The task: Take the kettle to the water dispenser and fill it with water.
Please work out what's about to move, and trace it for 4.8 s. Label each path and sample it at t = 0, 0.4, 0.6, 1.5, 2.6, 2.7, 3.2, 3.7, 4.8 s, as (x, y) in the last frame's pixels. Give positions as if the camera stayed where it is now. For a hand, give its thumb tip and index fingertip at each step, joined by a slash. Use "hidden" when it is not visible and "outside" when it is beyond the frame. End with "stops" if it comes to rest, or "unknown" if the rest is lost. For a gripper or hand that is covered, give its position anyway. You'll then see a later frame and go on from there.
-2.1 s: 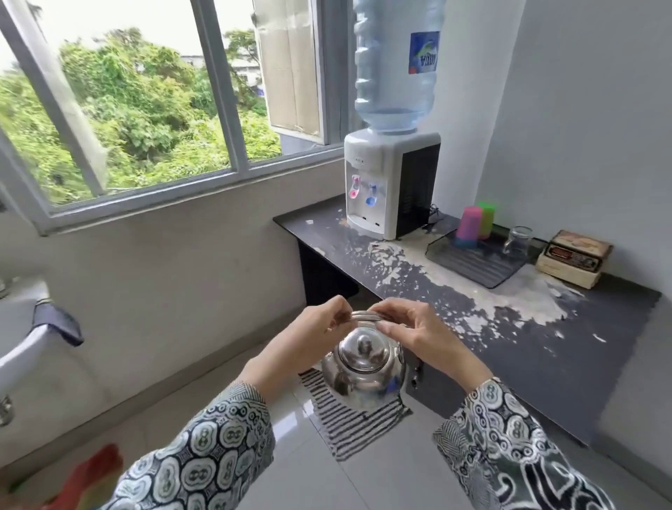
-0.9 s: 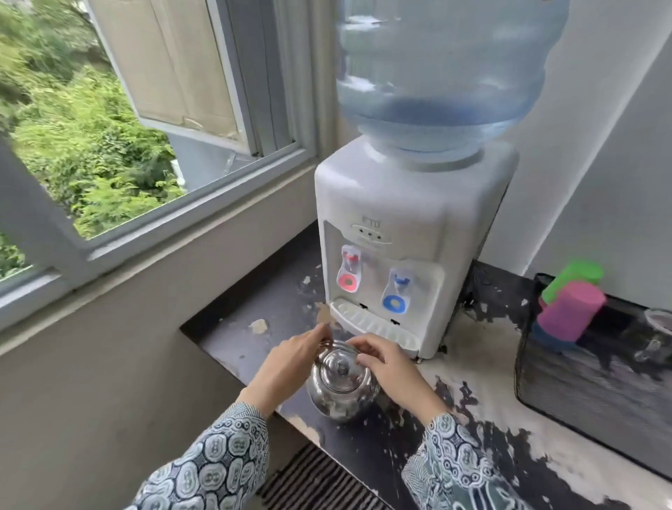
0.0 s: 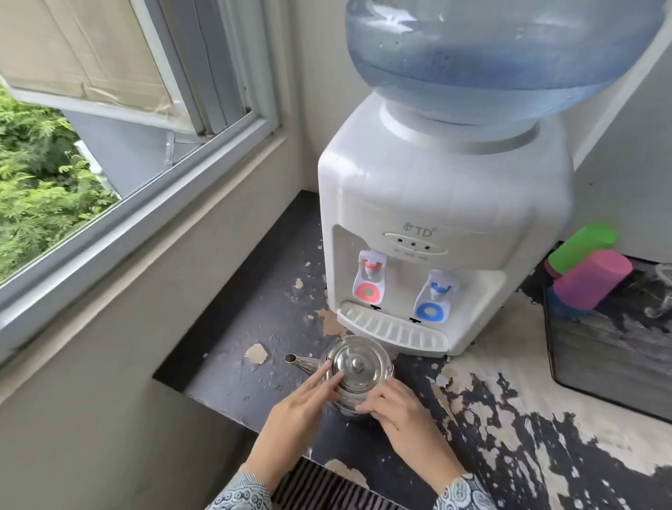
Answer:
stainless steel kettle: (356, 379) (357, 379) (356, 379) (357, 378) (357, 375) (357, 370) (360, 323) (355, 318) (359, 316)
round steel kettle lid: (357, 366) (357, 362) (357, 365) (375, 336) (428, 404) stops
left hand: (314, 405)/(342, 376) (376, 394)/(356, 334) (380, 393)/(361, 336) (384, 398)/(350, 326) (368, 422)/(328, 335) (368, 415)/(333, 335) (370, 347)/(342, 293) (369, 339)/(341, 291) (368, 338)/(341, 295)
right hand: (372, 414)/(360, 413) (343, 370)/(360, 351) (345, 364)/(355, 354) (379, 325)/(381, 347) (390, 378)/(389, 355) (389, 372)/(387, 349) (378, 316)/(387, 299) (366, 294)/(373, 305) (367, 344)/(369, 315)

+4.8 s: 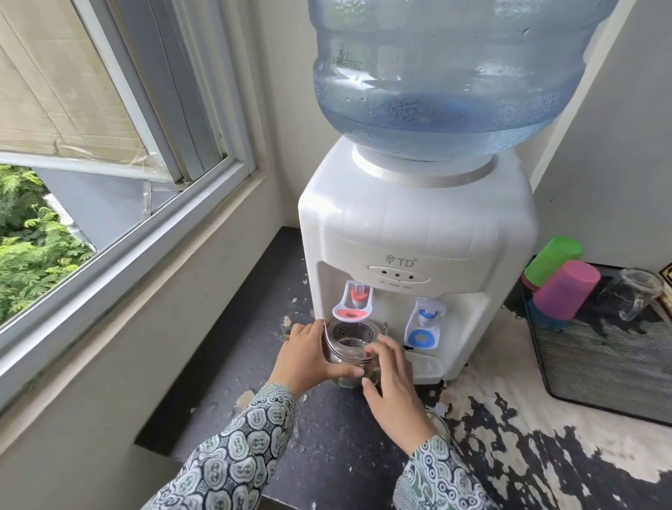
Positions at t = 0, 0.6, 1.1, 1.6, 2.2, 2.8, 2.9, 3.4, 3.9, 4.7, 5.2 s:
stainless steel kettle: (352, 350) (353, 351) (353, 352) (354, 351) (354, 351) (355, 354) (356, 354) (354, 353) (353, 358) (359, 353) (360, 383)
red dispenser tap lever: (352, 309) (352, 309) (352, 309) (352, 309) (352, 309) (352, 309) (352, 309) (351, 311) (353, 330) (358, 321) (358, 321)
left hand: (363, 373)/(331, 330) (364, 374)/(332, 326) (365, 374)/(330, 320) (365, 375)/(329, 321) (365, 375)/(329, 316) (365, 376)/(327, 313) (365, 376)/(328, 312) (364, 375)/(326, 311) (364, 376)/(323, 319) (369, 380)/(329, 325) (377, 430)/(329, 355)
right hand: (363, 379)/(361, 349) (376, 378)/(364, 346) (374, 382)/(363, 348) (375, 386)/(365, 349) (374, 386)/(366, 348) (376, 316)/(372, 339) (368, 301)/(370, 330) (358, 301)/(360, 326) (360, 330)/(376, 346) (376, 358)/(397, 354) (376, 397)/(385, 367)

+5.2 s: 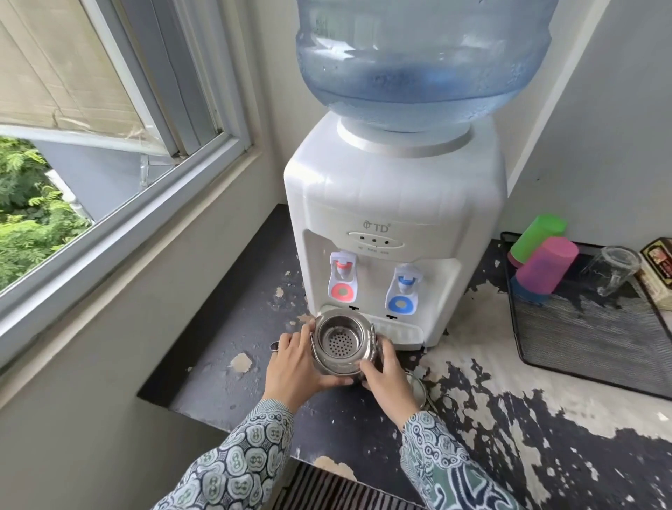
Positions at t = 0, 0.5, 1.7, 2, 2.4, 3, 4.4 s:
stainless steel kettle: (342, 345) (340, 376) (330, 380) (331, 380) (332, 380) (338, 379) (343, 387)
round steel kettle lid: (416, 391) (416, 391) (329, 365) (331, 367) (333, 366) (338, 369) (343, 372)
left hand: (356, 385)/(315, 320) (354, 419)/(310, 351) (352, 416)/(310, 351) (352, 416)/(310, 352) (352, 417)/(308, 349) (348, 416)/(310, 350) (330, 345)/(332, 368)
right hand: (357, 357)/(367, 332) (363, 386)/(370, 364) (329, 369)/(327, 357) (335, 377)/(326, 362) (331, 366)/(327, 344) (332, 411)/(334, 341) (358, 360)/(358, 358)

